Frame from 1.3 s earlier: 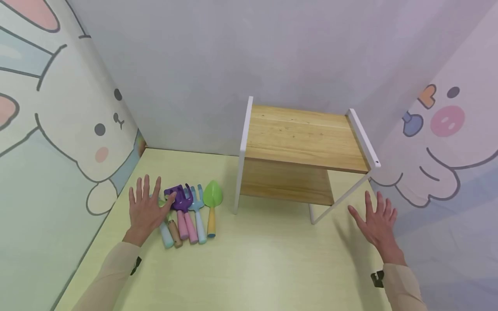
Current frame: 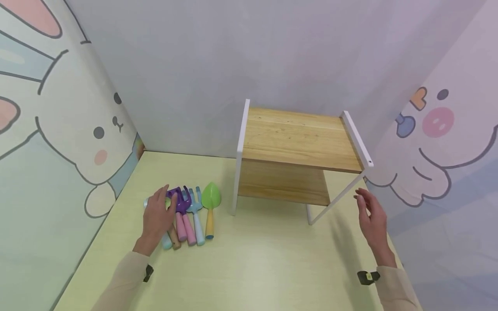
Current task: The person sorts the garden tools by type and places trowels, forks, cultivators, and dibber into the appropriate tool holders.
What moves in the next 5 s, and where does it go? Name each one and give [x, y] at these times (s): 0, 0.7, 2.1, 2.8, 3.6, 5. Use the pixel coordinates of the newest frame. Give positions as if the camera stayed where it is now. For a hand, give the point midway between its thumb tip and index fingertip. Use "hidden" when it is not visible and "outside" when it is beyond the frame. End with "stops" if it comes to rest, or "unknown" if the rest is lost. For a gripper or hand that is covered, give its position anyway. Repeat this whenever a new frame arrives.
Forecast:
left hand: [168, 192] [180, 197] [204, 209] [212, 220] stops
right hand: [363, 195] [356, 191] [348, 192] stops

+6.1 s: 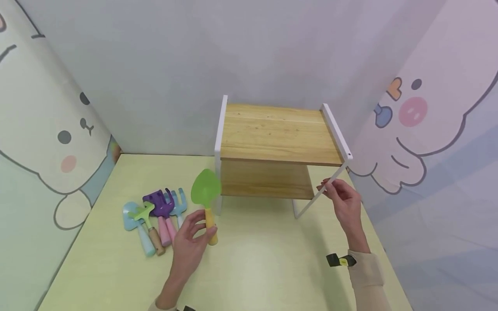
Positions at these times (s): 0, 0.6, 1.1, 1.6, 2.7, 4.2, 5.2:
green trowel with yellow handle: [209, 207] [226, 204] [244, 191] [254, 176] [271, 149] [288, 134] [299, 129]
left hand: [208, 223] [226, 220] [243, 211] [253, 198] [272, 169] [296, 146] [308, 143]

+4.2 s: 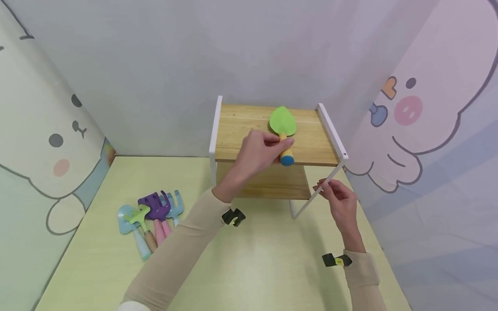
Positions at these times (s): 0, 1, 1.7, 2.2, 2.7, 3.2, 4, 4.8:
green trowel with yellow handle: [283, 135] [295, 129] stops
left hand: [292, 147] [304, 144] [309, 143] [308, 138] [304, 139] [298, 153] [276, 177] [251, 199]

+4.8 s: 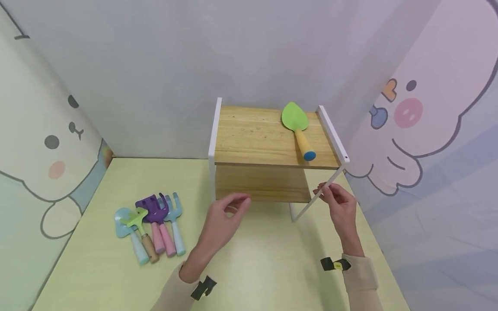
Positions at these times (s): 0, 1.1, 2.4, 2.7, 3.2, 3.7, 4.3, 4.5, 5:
left hand: [250, 202] [216, 216] [178, 236] [177, 237] [176, 237] [180, 235] [184, 230] stops

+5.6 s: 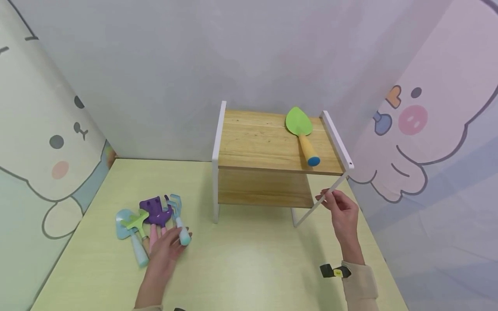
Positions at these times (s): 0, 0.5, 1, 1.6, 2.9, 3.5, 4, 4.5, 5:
light blue garden fork: [178, 219] [183, 220] [183, 220] [184, 226] [207, 239] [226, 233] [239, 224] [249, 215] [255, 203]
left hand: [177, 230] [176, 230] [182, 235] [184, 246] [205, 263] [221, 256] [235, 248] [244, 236] [253, 223]

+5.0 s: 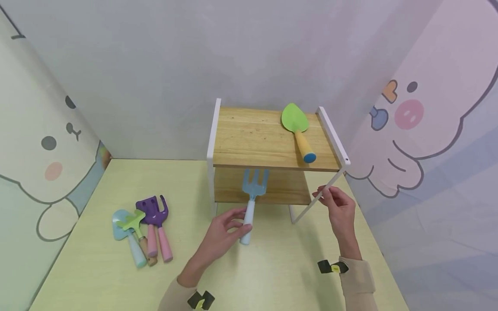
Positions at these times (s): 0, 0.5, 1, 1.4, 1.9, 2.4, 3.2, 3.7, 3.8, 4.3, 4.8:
light blue garden fork: [252, 201] [257, 192] [264, 182] [272, 178] [278, 176] [282, 174] stops
left hand: [250, 221] [256, 208] [264, 195] [273, 189] [281, 185] [285, 182] [287, 180] [287, 182] [287, 182] [287, 181] [284, 184]

